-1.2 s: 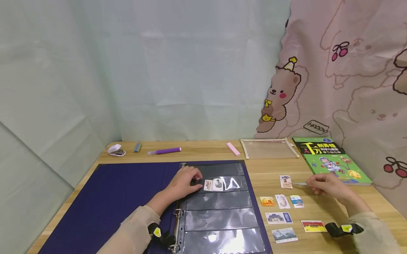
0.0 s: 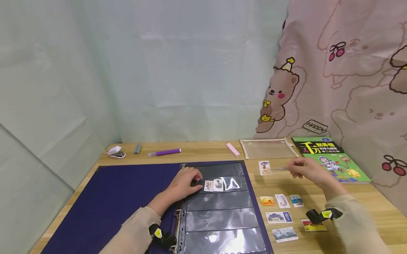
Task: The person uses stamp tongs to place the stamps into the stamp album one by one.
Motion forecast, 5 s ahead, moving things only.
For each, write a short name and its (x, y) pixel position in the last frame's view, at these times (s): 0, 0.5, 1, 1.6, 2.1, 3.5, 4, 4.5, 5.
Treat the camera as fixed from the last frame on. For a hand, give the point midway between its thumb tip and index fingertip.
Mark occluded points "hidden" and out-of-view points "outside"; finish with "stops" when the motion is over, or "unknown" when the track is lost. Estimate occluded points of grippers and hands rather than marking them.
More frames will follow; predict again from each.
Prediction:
metal stamp tongs: (282, 169) (261, 165) (249, 164) (242, 167) (240, 171) (243, 167) (237, 166) (236, 169) (234, 169)
white stamp with colorful figure: (265, 168) (246, 165) (234, 165) (229, 167) (227, 173) (229, 176) (229, 176) (228, 180) (228, 179)
right hand: (280, 169) (260, 166) (247, 164) (240, 167) (238, 171) (242, 166) (235, 166) (234, 168) (231, 169)

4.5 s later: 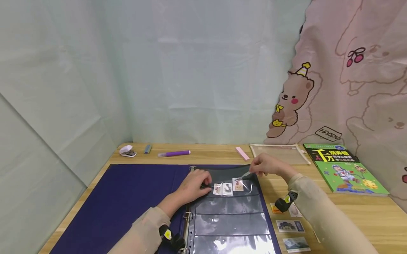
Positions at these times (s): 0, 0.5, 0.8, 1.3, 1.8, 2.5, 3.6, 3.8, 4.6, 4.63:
metal stamp tongs: (247, 174) (245, 174) (246, 175) (246, 173) (246, 175) (250, 171) (285, 184) (290, 187) (297, 200) (297, 200)
left hand: (203, 188) (203, 188) (203, 187) (203, 187) (203, 187) (204, 187) (204, 188) (205, 191) (204, 206) (204, 205)
right hand: (245, 173) (241, 173) (242, 174) (243, 172) (243, 173) (249, 171) (285, 184) (290, 188) (298, 201) (298, 201)

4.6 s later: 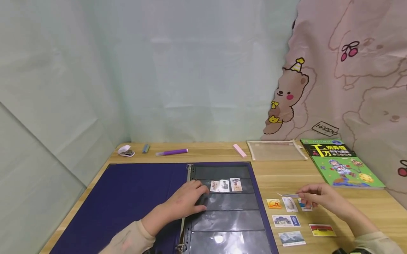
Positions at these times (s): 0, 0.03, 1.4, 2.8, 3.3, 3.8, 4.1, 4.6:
metal stamp tongs: (292, 195) (292, 195) (294, 199) (288, 203) (291, 200) (286, 194) (279, 190) (255, 184)
orange and yellow stamp: (274, 204) (274, 204) (274, 204) (272, 204) (274, 200) (268, 194) (260, 190) (239, 186)
right hand: (293, 196) (293, 196) (294, 198) (287, 204) (291, 201) (286, 194) (278, 189) (254, 184)

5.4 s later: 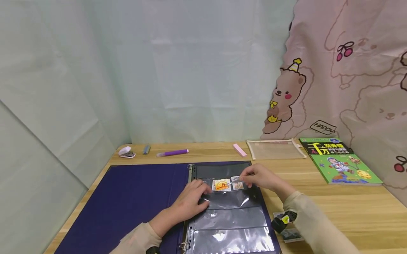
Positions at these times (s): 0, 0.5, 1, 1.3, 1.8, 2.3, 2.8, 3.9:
metal stamp tongs: (238, 181) (231, 187) (232, 188) (231, 189) (234, 184) (237, 185) (230, 183) (229, 184)
orange and yellow stamp: (222, 185) (218, 191) (218, 194) (218, 195) (218, 193) (218, 195) (218, 195) (218, 198)
right hand: (234, 181) (230, 185) (229, 188) (229, 188) (233, 183) (235, 182) (226, 183) (227, 184)

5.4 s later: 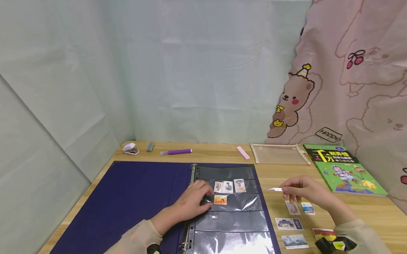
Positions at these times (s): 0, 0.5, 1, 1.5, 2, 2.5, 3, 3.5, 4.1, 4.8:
metal stamp tongs: (278, 189) (294, 199) (302, 202) (311, 201) (313, 202) (313, 204) (310, 205) (305, 207) (308, 204) (302, 193)
white stamp with pale oval design: (293, 207) (293, 207) (293, 207) (293, 207) (293, 207) (293, 207) (291, 208) (287, 208) (287, 204) (281, 194)
right hand: (276, 190) (293, 201) (302, 204) (311, 201) (311, 201) (311, 203) (309, 206) (305, 207) (307, 203) (302, 192)

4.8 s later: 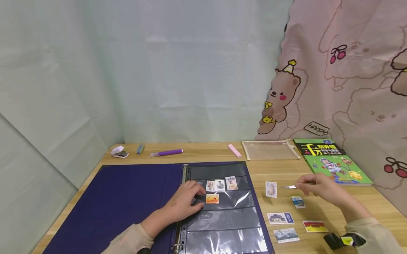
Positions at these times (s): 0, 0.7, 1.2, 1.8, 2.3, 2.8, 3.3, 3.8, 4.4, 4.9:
metal stamp tongs: (292, 187) (265, 175) (252, 175) (242, 178) (240, 180) (241, 185) (242, 182) (236, 184) (238, 188) (240, 186)
white stamp with pale oval design: (272, 189) (247, 179) (235, 179) (227, 184) (226, 186) (226, 193) (226, 194) (226, 194) (229, 199) (229, 199)
right hand: (291, 187) (265, 175) (250, 175) (240, 179) (239, 180) (239, 185) (240, 181) (233, 184) (235, 187) (237, 186)

